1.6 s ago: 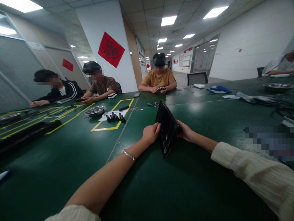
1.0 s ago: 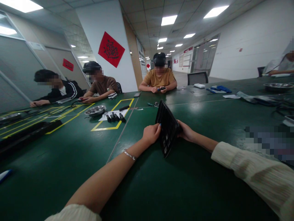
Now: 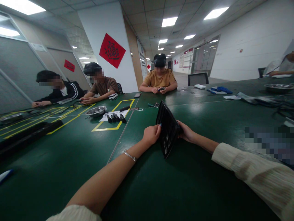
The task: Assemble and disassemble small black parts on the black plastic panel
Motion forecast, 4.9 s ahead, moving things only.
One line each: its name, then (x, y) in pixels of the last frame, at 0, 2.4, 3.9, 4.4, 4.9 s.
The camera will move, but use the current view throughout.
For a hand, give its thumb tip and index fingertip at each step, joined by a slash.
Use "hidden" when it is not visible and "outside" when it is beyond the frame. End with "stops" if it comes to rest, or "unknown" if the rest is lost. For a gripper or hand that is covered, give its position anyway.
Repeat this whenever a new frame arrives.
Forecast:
black plastic panel: (168, 130) (163, 129) (164, 131) (163, 130) (161, 135)
small black mounting bracket: (181, 130) (174, 128) (175, 129) (174, 128) (178, 125)
right hand: (175, 122)/(172, 124) (176, 122)/(173, 122) (174, 123)/(172, 122) (175, 122)/(172, 122) (172, 130)/(177, 117)

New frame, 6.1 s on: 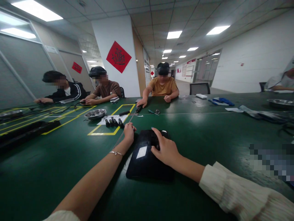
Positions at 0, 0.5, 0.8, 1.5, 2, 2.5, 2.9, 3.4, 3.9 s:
black plastic panel: (151, 157) (156, 152) (157, 151) (162, 152) (154, 157) (156, 157) (172, 143) (195, 131) (222, 130)
small black mounting bracket: (155, 141) (159, 137) (163, 136) (167, 136) (158, 139) (159, 141) (171, 131) (194, 122) (222, 121)
left hand: (132, 125)/(132, 124) (134, 126)/(134, 125) (134, 126)/(135, 125) (135, 127)/(136, 125) (135, 126)/(136, 125) stops
right hand: (154, 146)/(153, 129) (159, 142)/(157, 126) (162, 141)/(162, 125) (166, 141)/(166, 126) (155, 147)/(160, 127) (127, 184)/(130, 163) (150, 155)/(151, 144) (177, 133)/(175, 127) (203, 128)/(200, 123)

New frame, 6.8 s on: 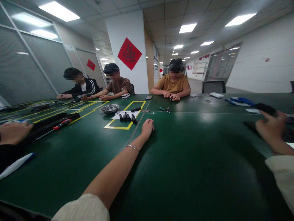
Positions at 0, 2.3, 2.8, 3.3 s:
black plastic panel: (260, 128) hidden (190, 138) (186, 154)
small black mounting bracket: (266, 110) (154, 159) stops

